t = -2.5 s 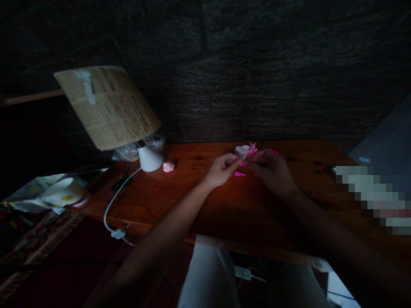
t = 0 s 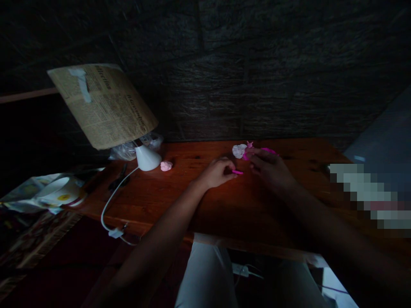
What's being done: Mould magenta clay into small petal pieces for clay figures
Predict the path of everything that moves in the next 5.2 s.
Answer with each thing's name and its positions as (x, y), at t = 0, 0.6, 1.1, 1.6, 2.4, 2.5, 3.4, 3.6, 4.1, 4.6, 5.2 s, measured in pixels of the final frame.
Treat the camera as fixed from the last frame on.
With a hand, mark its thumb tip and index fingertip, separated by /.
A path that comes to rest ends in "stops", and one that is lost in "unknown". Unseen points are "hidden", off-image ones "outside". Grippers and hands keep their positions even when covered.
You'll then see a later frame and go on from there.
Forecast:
short magenta clay strip: (237, 172) (235, 160) (237, 161) (239, 160) hidden hidden hidden hidden hidden hidden hidden
left hand: (236, 176)/(235, 173) (237, 165)/(238, 159) (241, 167)/(239, 158) (241, 164)/(239, 158) (242, 164)/(239, 159) (242, 164)/(238, 158) stops

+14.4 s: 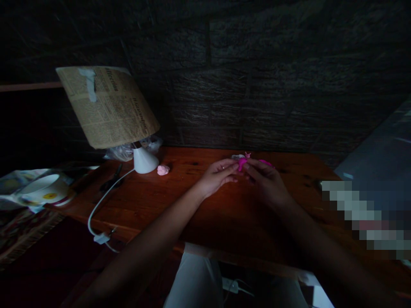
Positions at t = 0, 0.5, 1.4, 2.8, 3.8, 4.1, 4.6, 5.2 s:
right hand: (243, 166)/(241, 162) (242, 167)/(239, 161) (243, 165)/(241, 165) (240, 168)/(241, 165) (241, 167)/(240, 167) (240, 167)/(240, 170) (242, 167)/(242, 170) (241, 167)/(242, 173)

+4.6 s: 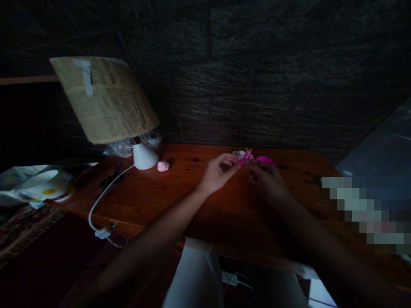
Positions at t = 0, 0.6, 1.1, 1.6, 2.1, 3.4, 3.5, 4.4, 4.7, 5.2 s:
small magenta clay piece: (242, 162) (241, 164) (241, 165) (240, 166) hidden hidden hidden (215, 169) (227, 166) (234, 170)
left hand: (241, 167)/(240, 162) (238, 168)/(240, 166) (239, 170)/(241, 166) (239, 169)/(240, 167) (239, 169)/(241, 166) (239, 169)/(242, 166) (239, 169)/(241, 166) (219, 175)/(216, 168) (226, 175)/(229, 163) (236, 176)/(238, 167)
right hand: (243, 162)/(243, 166) (242, 163)/(243, 169) (242, 162)/(244, 170) (241, 162)/(242, 169) (264, 156)/(265, 156) (261, 162)/(260, 159) (261, 162)/(259, 159) (276, 152)/(276, 157) (245, 165)/(246, 172) (237, 175)/(234, 177)

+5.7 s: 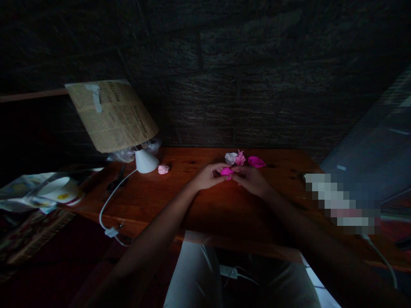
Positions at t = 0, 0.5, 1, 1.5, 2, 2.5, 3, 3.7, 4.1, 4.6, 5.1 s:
left hand: (229, 178)/(231, 168) (228, 179)/(229, 175) (231, 174)/(228, 170) (226, 167)/(224, 163) (235, 176)/(233, 172) (230, 177)/(233, 173) (230, 177)/(232, 173) (232, 177)/(234, 177) (230, 170)/(232, 171) (231, 174)/(233, 172) (229, 177)/(229, 178)
right hand: (230, 175)/(226, 176) (230, 178)/(227, 178) (233, 171)/(230, 171) (235, 168)/(234, 166) (235, 168)/(232, 164) (233, 174)/(229, 166) (232, 177)/(227, 170) (232, 176)/(230, 178) (233, 170)/(231, 171) (231, 174)/(229, 171) (233, 175)/(232, 178)

